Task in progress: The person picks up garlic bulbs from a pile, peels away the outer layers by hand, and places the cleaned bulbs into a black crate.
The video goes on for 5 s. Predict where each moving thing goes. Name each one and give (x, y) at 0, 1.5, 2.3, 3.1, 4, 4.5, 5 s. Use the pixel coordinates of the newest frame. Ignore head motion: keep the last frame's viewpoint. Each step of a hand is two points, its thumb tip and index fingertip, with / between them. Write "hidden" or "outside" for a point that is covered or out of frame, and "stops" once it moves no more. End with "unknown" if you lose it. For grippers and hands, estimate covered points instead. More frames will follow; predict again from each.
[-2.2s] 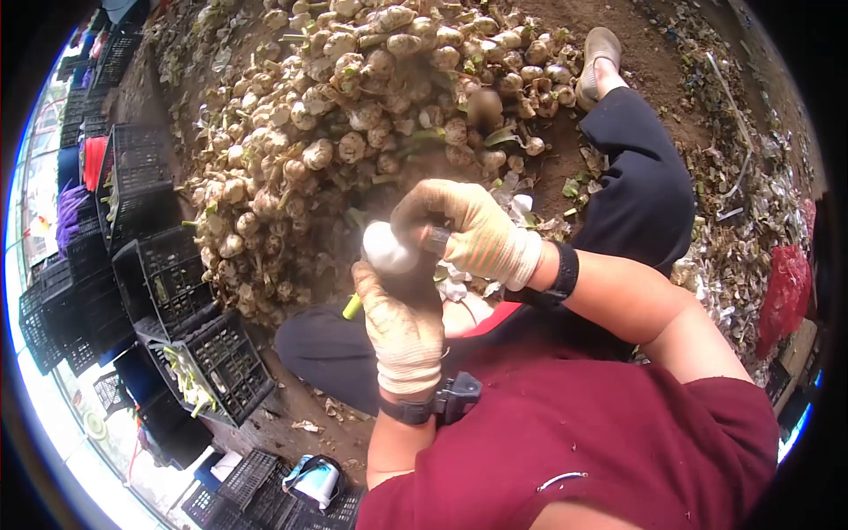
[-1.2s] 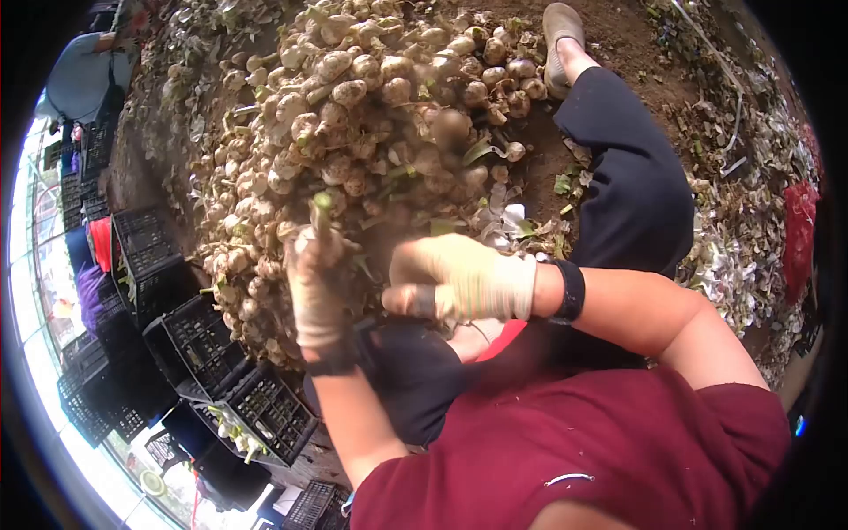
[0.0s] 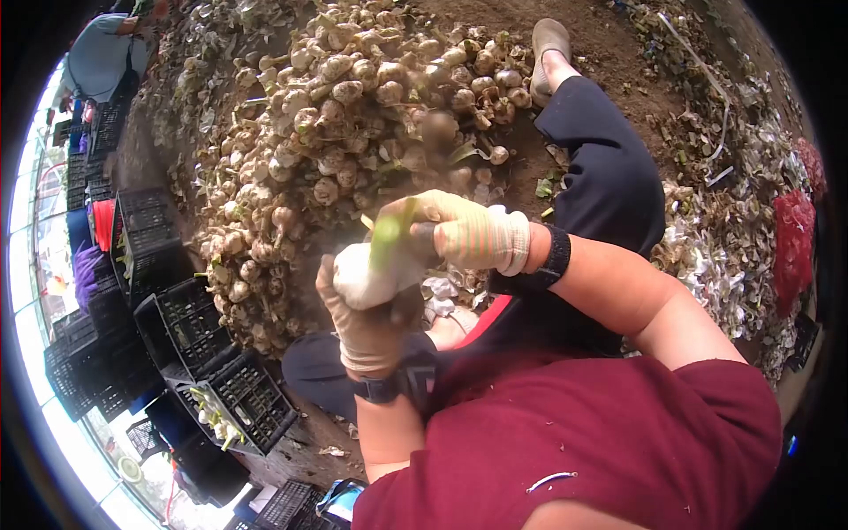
garlic bulb with short green stem: (363, 276) (316, 303) hidden hidden hidden hidden hidden
garlic bulb with long green stem: hidden hidden (325, 190) (387, 268) (379, 267) (358, 268) (350, 271)
left hand: (320, 264)/(364, 226) (283, 315)/(300, 284) (336, 196)/(308, 184) (412, 267)/(372, 242) (337, 265)/(358, 226) (352, 284)/(334, 234) (380, 271)/(340, 250)
right hand: (403, 238)/(368, 221) (363, 305)/(330, 273) (426, 295)/(420, 285) (388, 236)/(394, 254) (391, 232)/(366, 224) (408, 184)/(392, 192) (393, 277)/(390, 254)

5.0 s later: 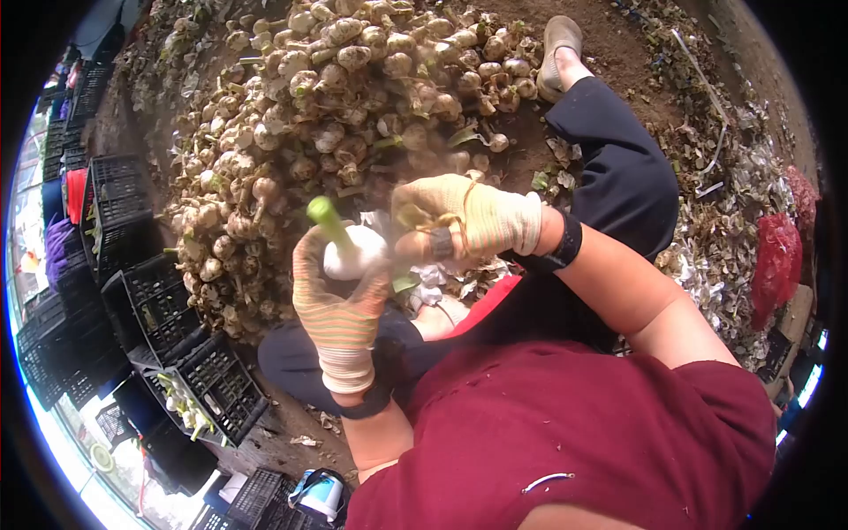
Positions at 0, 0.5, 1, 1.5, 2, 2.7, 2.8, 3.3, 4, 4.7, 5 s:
garlic bulb with long green stem: (354, 252) (405, 256) (384, 268) (378, 234) (349, 249) (350, 237) (354, 246) (147, 401) hidden hidden hidden
garlic bulb with thick pale green stem: hidden hidden hidden hidden hidden hidden hidden hidden hidden (431, 238) (397, 187)
left hand: (391, 255)/(343, 228) (422, 261)/(380, 230) (424, 279)/(375, 245) (363, 242)/(344, 215) (292, 266)/(314, 237) (306, 254)/(317, 241) (303, 259)/(318, 238) (168, 422)/(164, 400) (430, 203)/(426, 185) (426, 207)/(411, 177) (352, 208)/(341, 196)
right hand: (407, 261)/(401, 236) (404, 241)/(393, 244) (403, 246)/(385, 238) (408, 218)/(384, 211) (443, 267)/(403, 265) (389, 269)/(368, 214) (382, 237)/(370, 210) (437, 284)/(418, 286) (447, 294)/(435, 280) (433, 252)/(439, 212) (458, 230)/(451, 203)

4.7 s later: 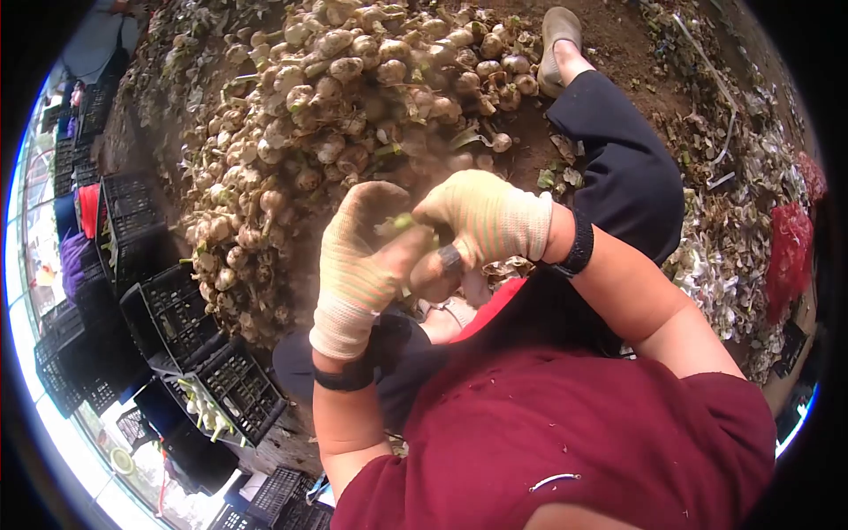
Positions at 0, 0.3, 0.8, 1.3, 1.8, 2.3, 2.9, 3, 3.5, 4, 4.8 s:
garlic bulb with thick pale green stem: (421, 252) (385, 206) (430, 264) (412, 255) (406, 259) (357, 252) (359, 228) (370, 242) (367, 245) (385, 253) (368, 236)
left hand: (413, 223)/(398, 195) (342, 228)/(332, 217) (413, 222)/(389, 184) (425, 253)/(391, 231) (415, 262)/(383, 236) (340, 253)/(349, 208) (325, 238)/(342, 213) (317, 238)/(340, 213) (313, 259)/(344, 235) (333, 251)/(349, 231) (324, 243)/(356, 215)
right hand: (424, 266)/(433, 223) (448, 243)/(443, 215) (419, 251)/(425, 232) (425, 207)/(419, 228) (418, 230)/(405, 236) (420, 233)/(394, 229) (421, 249)/(399, 254) (428, 250)/(406, 257) (410, 274)/(400, 218) (415, 227)/(417, 211) (400, 231)/(396, 213)

